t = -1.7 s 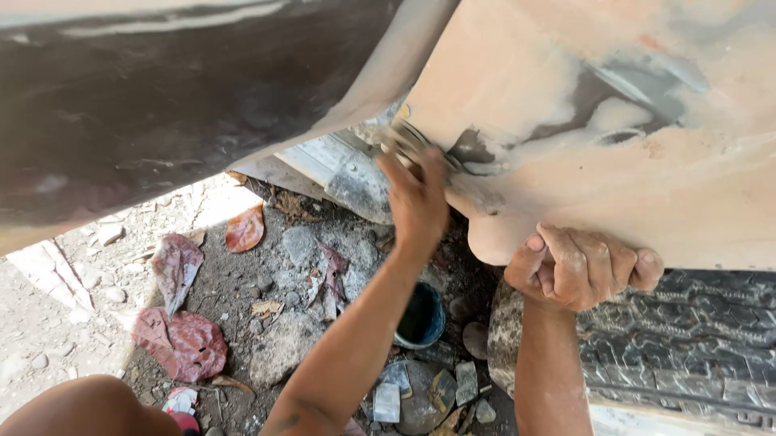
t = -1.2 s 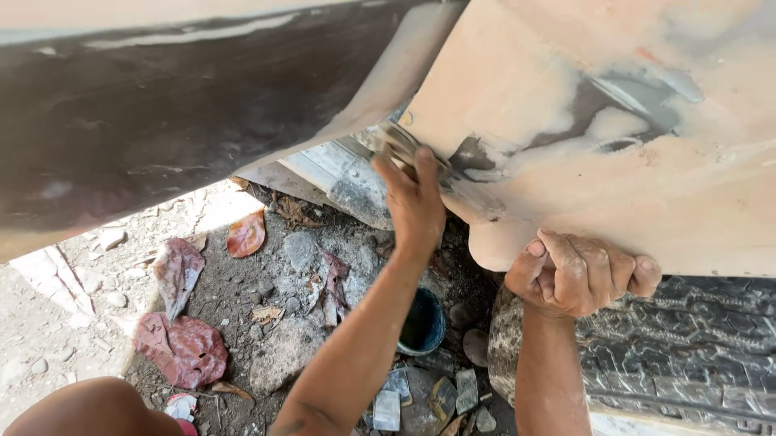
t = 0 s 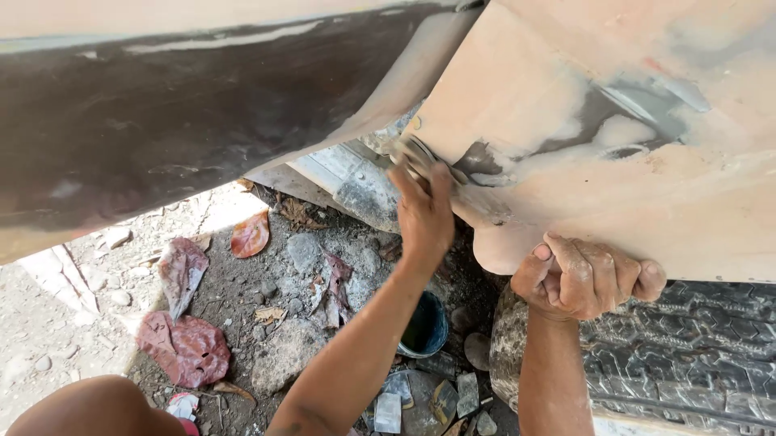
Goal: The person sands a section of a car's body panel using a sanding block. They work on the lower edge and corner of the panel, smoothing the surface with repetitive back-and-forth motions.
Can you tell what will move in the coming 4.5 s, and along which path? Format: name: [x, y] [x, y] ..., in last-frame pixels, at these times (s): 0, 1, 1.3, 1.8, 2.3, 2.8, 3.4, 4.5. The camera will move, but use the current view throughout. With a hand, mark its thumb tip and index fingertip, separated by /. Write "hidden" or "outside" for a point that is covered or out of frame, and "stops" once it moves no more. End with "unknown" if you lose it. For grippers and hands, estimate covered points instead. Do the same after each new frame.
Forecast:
small rectangular sanding block: [416, 161] [414, 156] [452, 182] [417, 150] [426, 156] [420, 154] [458, 187] [460, 190]
folded gray sandpaper: [421, 157] [419, 153] [457, 178] [421, 147] [430, 152] [425, 150] [462, 183] [465, 186]
left hand: [442, 170]/[418, 168] [435, 161]/[405, 148] [474, 192]/[451, 175] [442, 158]/[414, 153] [456, 167]/[407, 151] [449, 162]/[412, 146] [483, 205]/[450, 180] [488, 214]/[450, 184]

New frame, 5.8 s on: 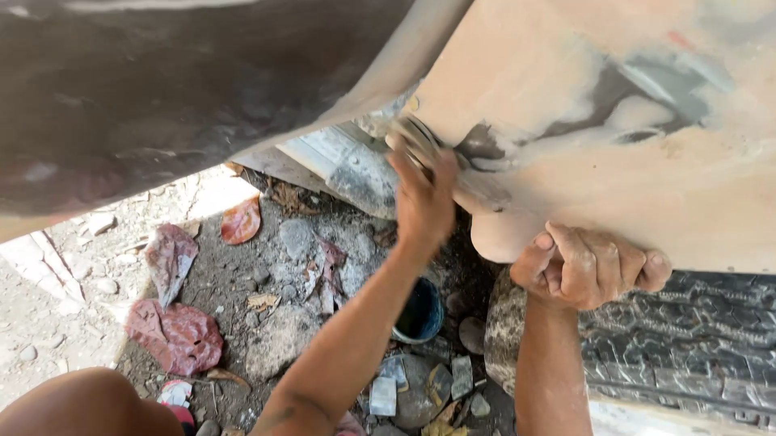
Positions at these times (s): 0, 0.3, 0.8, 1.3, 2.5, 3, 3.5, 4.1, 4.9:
small rectangular sanding block: [416, 143] [441, 162] [403, 133] [438, 173] [322, 194] [308, 191] [305, 186] [335, 192] [408, 174]
folded gray sandpaper: [421, 139] [446, 158] [408, 129] [443, 169] [332, 199] [319, 197] [317, 191] [346, 198] [412, 170]
left hand: [450, 157]/[405, 133] [468, 180]/[436, 152] [429, 145]/[386, 126] [471, 192]/[432, 158] [329, 209]/[316, 182] [315, 209]/[304, 178] [311, 205]/[303, 174] [338, 210]/[331, 180] [430, 187]/[403, 162]
right hand: [554, 236]/[552, 223] [558, 237]/[553, 226] [555, 234]/[547, 221] [550, 238]/[542, 225] [395, 167]/[370, 116] [396, 224]/[394, 192] [423, 270]/[428, 247] [431, 204]/[412, 174] [572, 227]/[568, 216]

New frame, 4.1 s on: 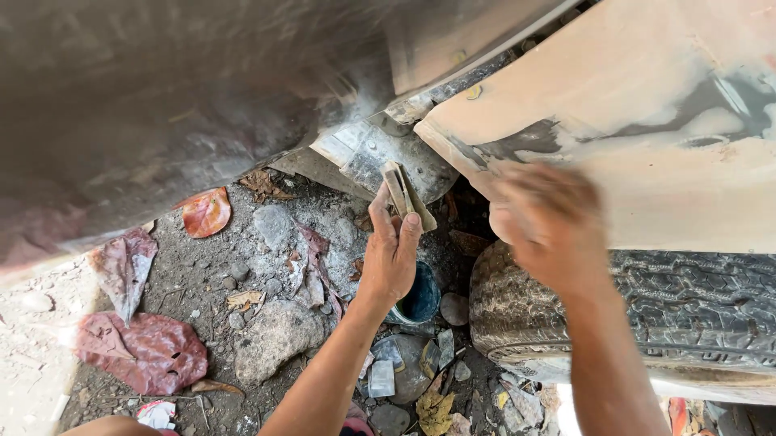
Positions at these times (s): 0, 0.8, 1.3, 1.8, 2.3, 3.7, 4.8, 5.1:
small rectangular sanding block: [400, 193] [460, 173] [469, 168] [481, 177] [457, 153] [470, 169] [451, 137] [442, 140]
folded gray sandpaper: [412, 199] [464, 170] [473, 165] [484, 174] [459, 150] [472, 165] [452, 134] [445, 136]
left hand: [412, 213]/[387, 180] [490, 187]/[447, 160] [491, 184]/[456, 160] [501, 198]/[479, 174] [482, 172]/[450, 148] [489, 192]/[459, 165] [471, 156]/[437, 129] [465, 160]/[436, 135]
right hand: [504, 206]/[494, 180] [630, 226]/[615, 214] [632, 228]/[621, 212] [625, 231]/[613, 216] [626, 228]/[612, 215] [608, 229]/[598, 220] [615, 235]/[604, 225] [601, 227]/[591, 220]

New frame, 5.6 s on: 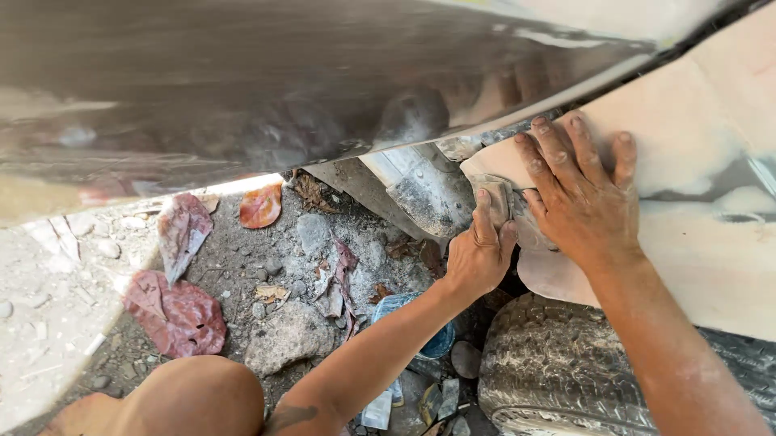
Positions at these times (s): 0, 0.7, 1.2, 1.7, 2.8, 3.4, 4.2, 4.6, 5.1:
small rectangular sanding block: [493, 201] [493, 204] [477, 164] [501, 181] [500, 190] [503, 195] [493, 180] [491, 168] [499, 194]
folded gray sandpaper: [495, 197] [495, 201] [479, 162] [502, 178] [502, 188] [506, 192] [496, 177] [494, 166] [502, 191]
left hand: [510, 228]/[480, 193] [512, 228]/[477, 194] [499, 188]/[463, 158] [519, 211]/[488, 175] [517, 210]/[493, 176] [520, 215]/[492, 181] [507, 201]/[491, 172] [505, 193]/[484, 164] [517, 214]/[492, 181]
right hand: [528, 187]/[522, 135] [513, 152]/[516, 114] [521, 128]/[526, 123] [528, 131]/[537, 116] [526, 121]/[530, 112] [526, 120]/[529, 109] [523, 121]/[525, 112] [526, 120]/[529, 114] [527, 122]/[532, 112]

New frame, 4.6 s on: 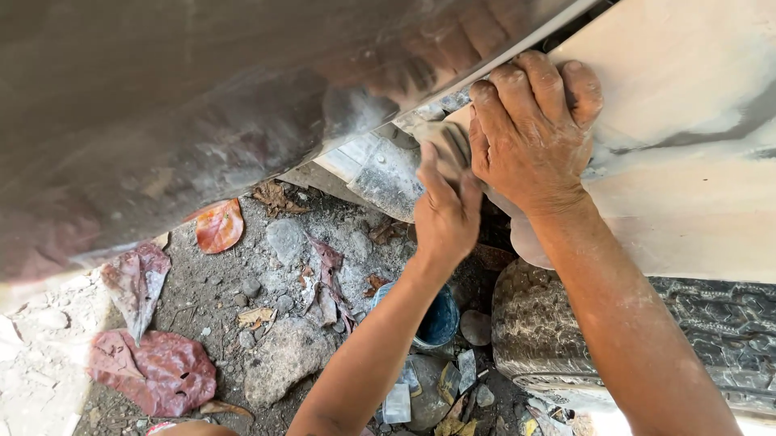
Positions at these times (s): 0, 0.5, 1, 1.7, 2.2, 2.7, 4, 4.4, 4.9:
small rectangular sanding block: [447, 149] [463, 176] [444, 153] [461, 181] [440, 151] [468, 185] [431, 155] [437, 163] [440, 168]
folded gray sandpaper: [450, 145] [466, 173] [448, 149] [465, 177] [443, 147] [471, 183] [438, 155] [444, 162] [446, 167]
left hand: [470, 173]/[438, 146] [488, 195]/[452, 164] [467, 176]/[434, 150] [486, 193]/[447, 165] [467, 174]/[423, 152] [494, 208]/[451, 182] [445, 166]/[426, 148] [446, 165]/[434, 147] [455, 175]/[433, 155]

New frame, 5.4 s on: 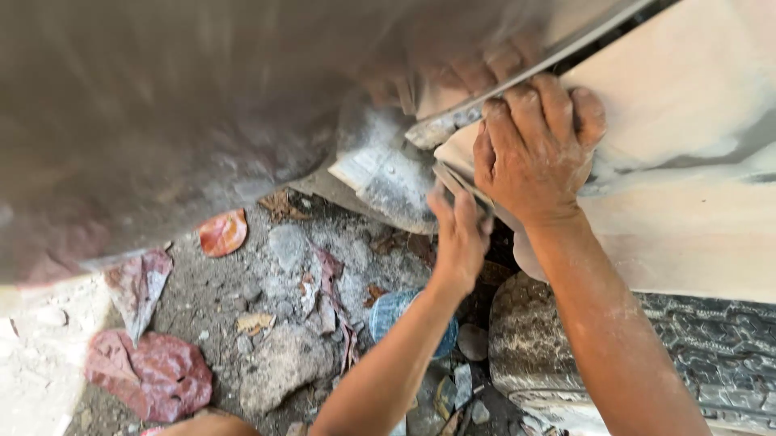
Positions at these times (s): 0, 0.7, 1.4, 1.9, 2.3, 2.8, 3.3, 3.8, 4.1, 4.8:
small rectangular sanding block: [451, 183] [458, 184] [448, 177] [454, 184] [445, 179] [460, 258] [451, 240] [427, 253] [403, 248] [418, 262]
folded gray sandpaper: [457, 182] [465, 183] [455, 178] [461, 183] [452, 178] [475, 255] [464, 242] [458, 243] [474, 236] [480, 216]
left hand: [464, 192]/[451, 173] [467, 193]/[460, 181] [447, 175]/[450, 182] [472, 195]/[448, 172] [448, 178]/[446, 184] [462, 263]/[455, 231] [435, 251]/[441, 223] [393, 250]/[404, 245] [390, 255]/[395, 245] [412, 270]/[407, 265]
right hand: [486, 109]/[487, 102] [494, 117]/[499, 103] [492, 120]/[497, 110] [490, 119]/[496, 108] [492, 122]/[496, 113] [548, 208]/[531, 197] [466, 268]/[477, 210] [471, 264]/[458, 229] [495, 243]/[485, 230] [528, 224]/[504, 203]

